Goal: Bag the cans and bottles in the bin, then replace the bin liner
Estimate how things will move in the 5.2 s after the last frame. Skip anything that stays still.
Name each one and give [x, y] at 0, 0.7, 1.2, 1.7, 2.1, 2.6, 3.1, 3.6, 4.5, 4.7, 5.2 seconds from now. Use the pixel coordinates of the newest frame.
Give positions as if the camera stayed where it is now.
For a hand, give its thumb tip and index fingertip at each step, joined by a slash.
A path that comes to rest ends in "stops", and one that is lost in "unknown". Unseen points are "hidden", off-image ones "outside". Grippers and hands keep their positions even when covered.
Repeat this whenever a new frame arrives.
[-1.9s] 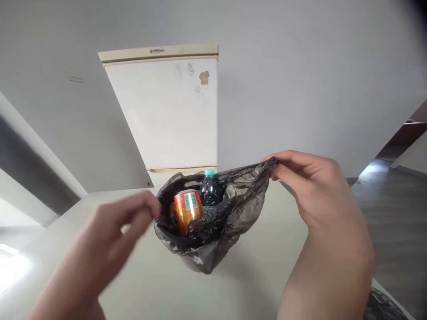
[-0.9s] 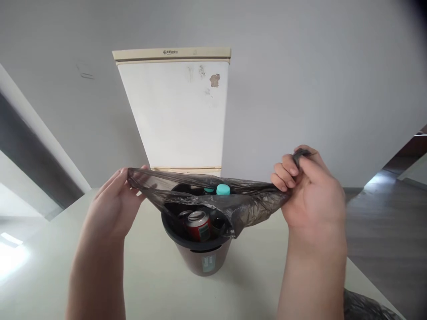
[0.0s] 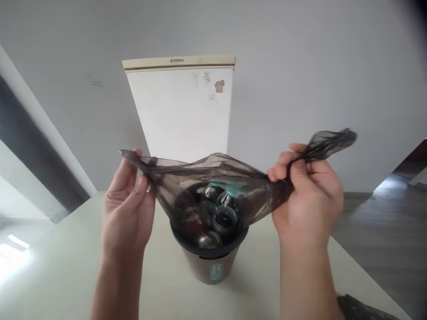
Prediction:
black trash bag with cans and bottles: [212, 203] [207, 216] [199, 224] [209, 226] [207, 222] [206, 224] [207, 222] [211, 224] [214, 215] [215, 214] [206, 223]
left hand: [151, 176]/[139, 153] [161, 180]/[155, 172] [191, 186]/[187, 184] [210, 205]/[203, 191] [197, 197]/[204, 198] [203, 195]/[197, 217] [204, 193]/[207, 197] [210, 197]/[209, 199] [191, 193]/[193, 198] [189, 189]/[190, 194] [195, 186]/[215, 190]
right hand: [291, 157]/[291, 154] [259, 161]/[257, 166] [197, 206]/[190, 196] [209, 188]/[202, 192] [215, 205]/[224, 197] [206, 208]/[213, 212] [215, 199]/[226, 215] [222, 197]/[235, 211] [265, 180]/[275, 197] [258, 173]/[268, 191] [215, 206]/[216, 207]

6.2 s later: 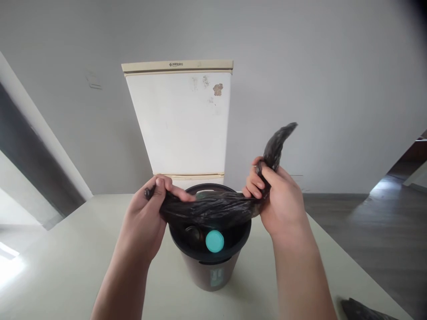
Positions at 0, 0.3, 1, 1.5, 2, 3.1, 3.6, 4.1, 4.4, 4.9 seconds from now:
left hand: [170, 177]/[174, 192] [162, 182]/[170, 186] [192, 186]/[201, 178] [178, 186]/[189, 194] [203, 194]/[200, 175] [207, 198]/[212, 195] [197, 189]/[195, 211] [183, 187]/[188, 187] [189, 190]/[192, 192] [194, 187]/[183, 171]
right hand: [255, 162]/[255, 165] [212, 202]/[212, 192] [224, 173]/[229, 186] [225, 178]/[225, 187] [224, 172]/[224, 182] [212, 181]/[216, 181] [209, 207]/[204, 206] [222, 186]/[233, 207] [231, 192]/[237, 203] [224, 178]/[220, 187]

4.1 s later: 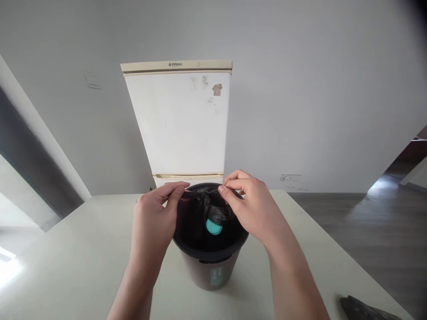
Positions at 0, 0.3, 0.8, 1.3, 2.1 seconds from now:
black trash bag with cans and bottles: [208, 218] [211, 219] [211, 212] [209, 187] [403, 177]
left hand: [183, 186]/[188, 187] [188, 190]/[191, 191] [194, 186]/[183, 170] [156, 178]/[158, 180] [113, 187]/[123, 198]
right hand: [221, 185]/[233, 206] [231, 192]/[236, 202] [223, 177]/[219, 186] [228, 105]/[226, 126] outside

